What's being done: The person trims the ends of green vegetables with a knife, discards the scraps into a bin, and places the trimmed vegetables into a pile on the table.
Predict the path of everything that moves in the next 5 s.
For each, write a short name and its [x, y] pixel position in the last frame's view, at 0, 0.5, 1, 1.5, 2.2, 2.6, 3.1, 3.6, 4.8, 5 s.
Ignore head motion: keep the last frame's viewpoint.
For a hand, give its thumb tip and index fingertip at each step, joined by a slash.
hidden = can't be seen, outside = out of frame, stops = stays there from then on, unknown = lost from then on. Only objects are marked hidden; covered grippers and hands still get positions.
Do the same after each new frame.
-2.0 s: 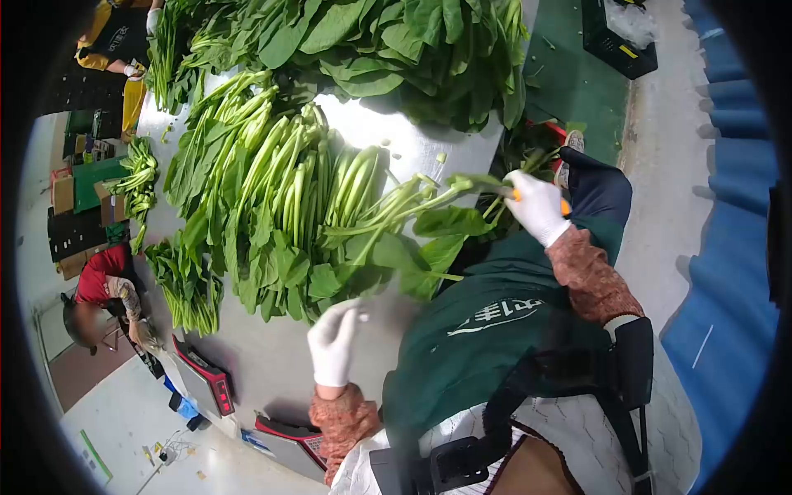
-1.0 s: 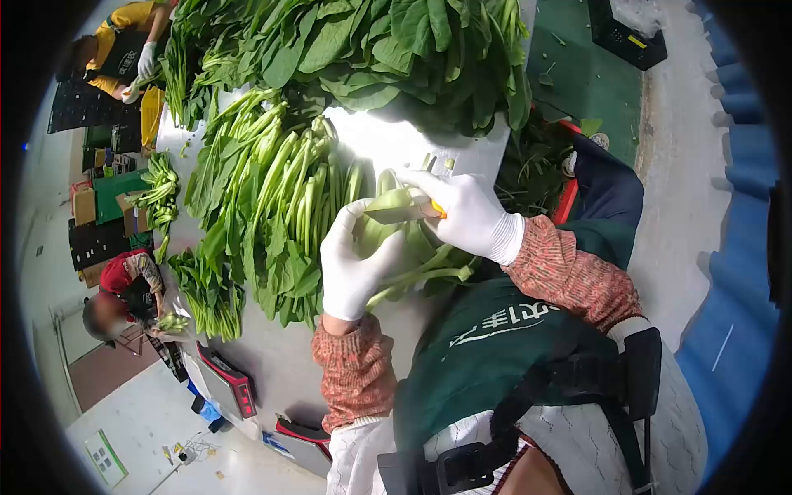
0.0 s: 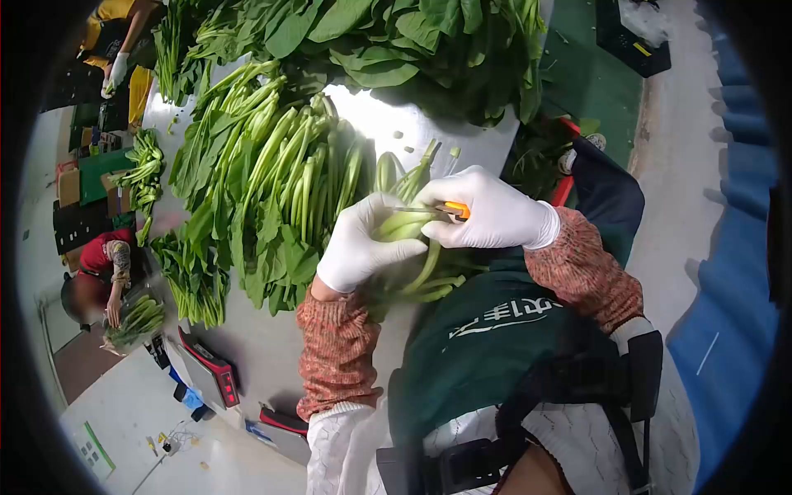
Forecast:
orange-handled knife: [448, 210] [442, 208] [536, 146] [414, 229] [426, 286] [477, 242] [524, 155] [377, 171] [340, 105] [317, 113]
bunch of leafy green stalks: [402, 235] [401, 242] [284, 272] [243, 387] [285, 344] [294, 344] [319, 316] [309, 335] [281, 344] [276, 346]
loose leaves with long stems: [427, 275] [446, 281] [494, 250] [406, 275] [391, 279] [429, 237] [522, 197] hidden hidden hidden
left hand: [423, 246]/[409, 212] [395, 255]/[416, 226] [181, 324]/[173, 323] [202, 390]/[191, 375] [302, 345]/[297, 337] [315, 343]/[310, 333] [334, 315]/[324, 302] [319, 320]/[308, 313] [295, 330]/[281, 325] [284, 331]/[270, 324]
right hand: [434, 228]/[423, 213] [415, 244]/[393, 213] [512, 160]/[510, 150] [398, 238]/[391, 221] [412, 318]/[374, 270] [458, 244]/[458, 239] [489, 157]/[485, 129] [345, 194]/[345, 191] [317, 115]/[327, 108] [290, 134]/[299, 135]

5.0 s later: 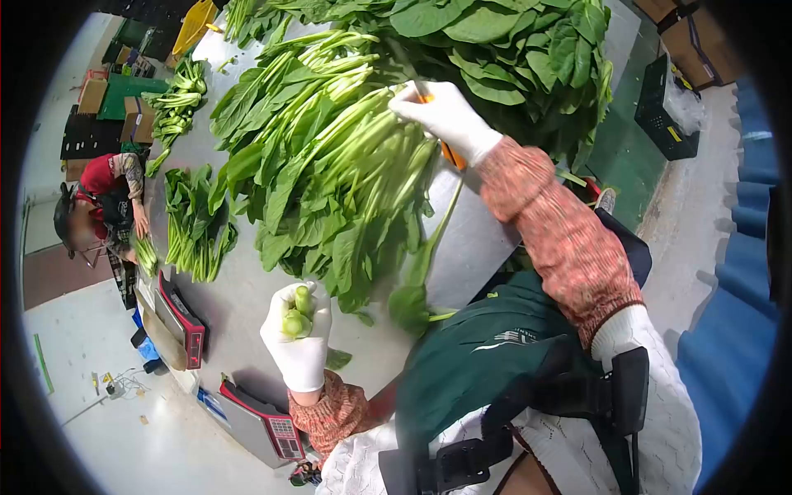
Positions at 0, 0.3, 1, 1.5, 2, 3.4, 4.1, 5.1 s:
orange-handled knife: [424, 99] [503, 147] [508, 211] [399, 96] [455, 172] [501, 169] [530, 217] [516, 212]
bunch of leafy green stalks: [298, 316] [323, 299] [422, 271] [313, 305] [405, 240] [299, 295] [442, 277] [306, 325]
left hand: [319, 301]/[307, 290] [336, 272]/[320, 257] [429, 262]/[435, 236] [342, 289]/[323, 272] [390, 218]/[386, 169] [310, 279]/[296, 263] [449, 276]/[437, 252] [217, 326]/[203, 300]
right hand: [393, 107]/[397, 112] [460, 162]/[459, 160] [494, 207]/[484, 193] [397, 95]/[379, 75] [424, 191]/[419, 172] [468, 184]/[465, 178] [490, 238]/[476, 226] [498, 211]/[488, 201]

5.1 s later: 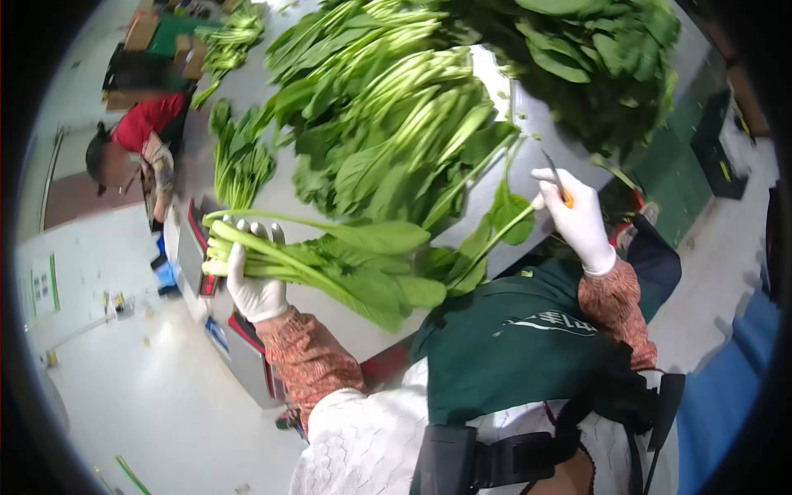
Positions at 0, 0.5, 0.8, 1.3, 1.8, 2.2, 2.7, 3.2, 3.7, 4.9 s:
orange-handled knife: [563, 192] [540, 183] [526, 181] [524, 161] [558, 167] [566, 180] [525, 189] [555, 192] [531, 191] [501, 185]
bunch of leafy green stalks: [328, 262] [274, 235] [238, 177] [247, 162] stops
bunch of leafy green stalks: hidden hidden hidden hidden hidden [449, 143] [475, 172] [486, 213] [484, 231] [453, 199]
left hand: [237, 247]/[228, 221] [222, 260]/[228, 249] [200, 214]/[208, 209] [233, 204]/[227, 202] [437, 89]/[407, 56] [441, 129]/[424, 97] [470, 163]/[466, 144] [489, 197]/[487, 181] [456, 236]/[454, 198] [449, 188]/[444, 176]
right hand: [545, 186]/[537, 175] [520, 181]/[512, 171] [507, 180]/[501, 172] [502, 159]/[495, 149] [535, 158]/[528, 151] [546, 173]/[536, 167] [520, 188]/[514, 157] [523, 196]/[507, 169] [500, 191]/[521, 190] [498, 192]/[491, 168]

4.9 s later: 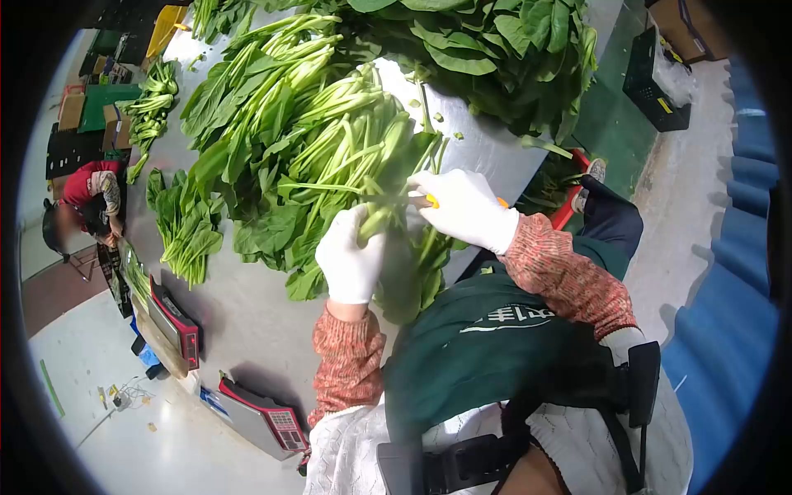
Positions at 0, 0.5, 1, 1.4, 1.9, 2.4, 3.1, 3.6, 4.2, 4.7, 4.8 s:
orange-handled knife: [429, 200] [435, 135] [455, 239] [359, 138] [430, 173] [438, 233] [414, 161] [459, 181] [432, 250] [362, 152] [372, 163]
bunch of leafy green stalks: [384, 229] [367, 288] [249, 308] [269, 281] [304, 262] [255, 290] [361, 195] [362, 222] [380, 270] [263, 283] [261, 286]
left hand: [376, 220]/[368, 209] [380, 293]/[375, 275] [266, 281]/[263, 271] [285, 262]/[272, 246] [312, 243]/[303, 231] [262, 267]/[253, 258] [357, 203]/[348, 167] [366, 230]/[358, 206] [385, 280]/[388, 260] [281, 275]/[270, 271] [282, 274]/[270, 270]
right hand: [427, 208]/[415, 185] [415, 140]/[417, 121] [449, 252]/[456, 243] [338, 146]/[356, 147] [418, 182]/[407, 158] [439, 247]/[428, 235] [381, 176]/[376, 155] [432, 186]/[419, 164] [416, 264]/[420, 254] [367, 155]/[355, 149] [376, 171]/[376, 164]

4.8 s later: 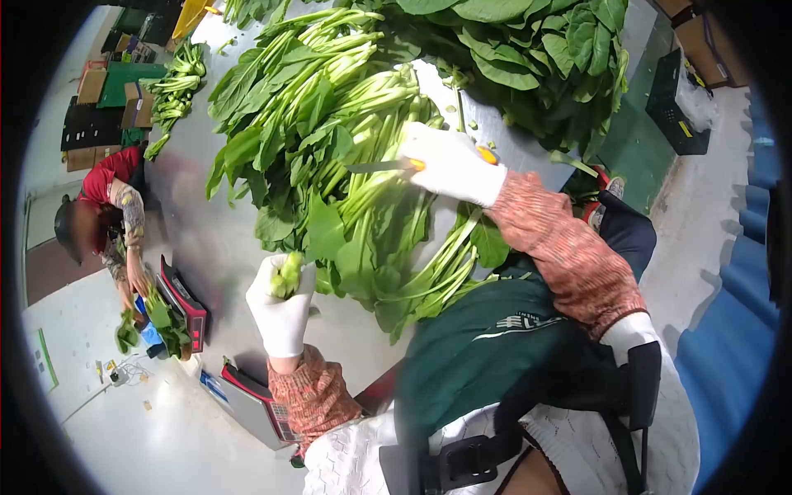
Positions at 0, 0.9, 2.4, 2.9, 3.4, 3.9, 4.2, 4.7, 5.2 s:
orange-handled knife: [408, 165] [491, 198] [453, 215] [482, 200] [491, 191] [462, 125] [465, 150] [465, 214] [483, 200]
bunch of leafy green stalks: [287, 277] [365, 248] [365, 238] [360, 257] [257, 273] [263, 278] [391, 239] [407, 236] [335, 275]
left hand: [309, 267]/[298, 262] [396, 241]/[394, 219] [395, 237]/[377, 210] [395, 254]/[384, 235] [272, 260]/[248, 233] [289, 261]/[267, 251] [410, 228]/[394, 208] [422, 228]/[410, 209] [166, 368]/[147, 311]
right hand: [412, 173]/[413, 166] [477, 196]/[476, 198] [413, 233]/[409, 229] [465, 208]/[449, 191] [482, 199]/[481, 185] [442, 136]/[446, 139] [434, 165]/[439, 164] [466, 216]/[451, 193] [491, 190]/[486, 188]

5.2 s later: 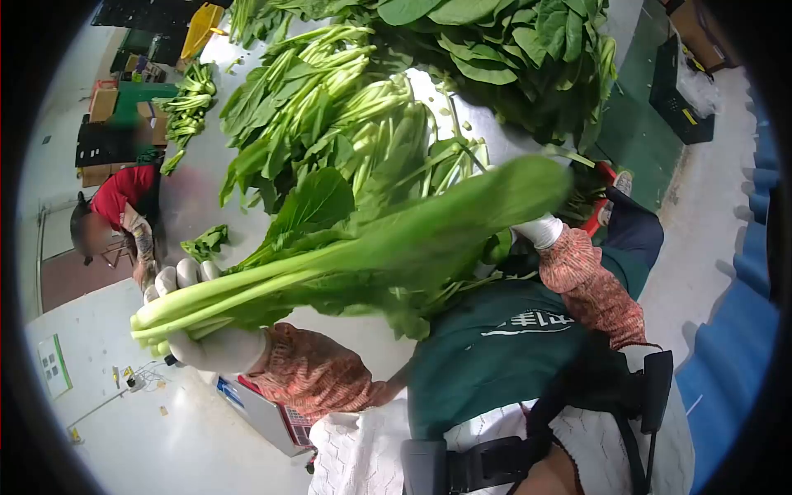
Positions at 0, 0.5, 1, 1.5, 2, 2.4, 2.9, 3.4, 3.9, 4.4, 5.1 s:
orange-handled knife: [469, 191] [485, 177] [459, 191] [515, 181] [491, 189] [485, 165] [413, 134] [444, 154] [452, 155] [455, 190] [464, 235]
bunch of leafy green stalks: [334, 266] [305, 270] [241, 297] [267, 272] [209, 213] stops
leafy green stalk: hidden hidden hidden hidden hidden hidden hidden [368, 180] [368, 223] [400, 209] [264, 267]
left hand: [173, 338]/[161, 289] [212, 294]/[202, 265] [169, 324]/[162, 311] [214, 302]/[219, 299] [154, 231]/[167, 231] [215, 249]/[215, 247] [337, 204]/[332, 194] [374, 190]/[362, 189] [378, 225]/[359, 210] [407, 226]/[393, 203] [263, 257]/[262, 241]
right hand: [478, 182]/[475, 181] [453, 184]/[443, 179] [423, 207]/[435, 203] [489, 182]/[489, 173] [468, 189]/[473, 184] [461, 170]/[464, 160] [392, 136]/[387, 133] [426, 160]/[419, 154] [409, 170]/[398, 167] [439, 188]/[424, 159] [454, 258]/[447, 256]

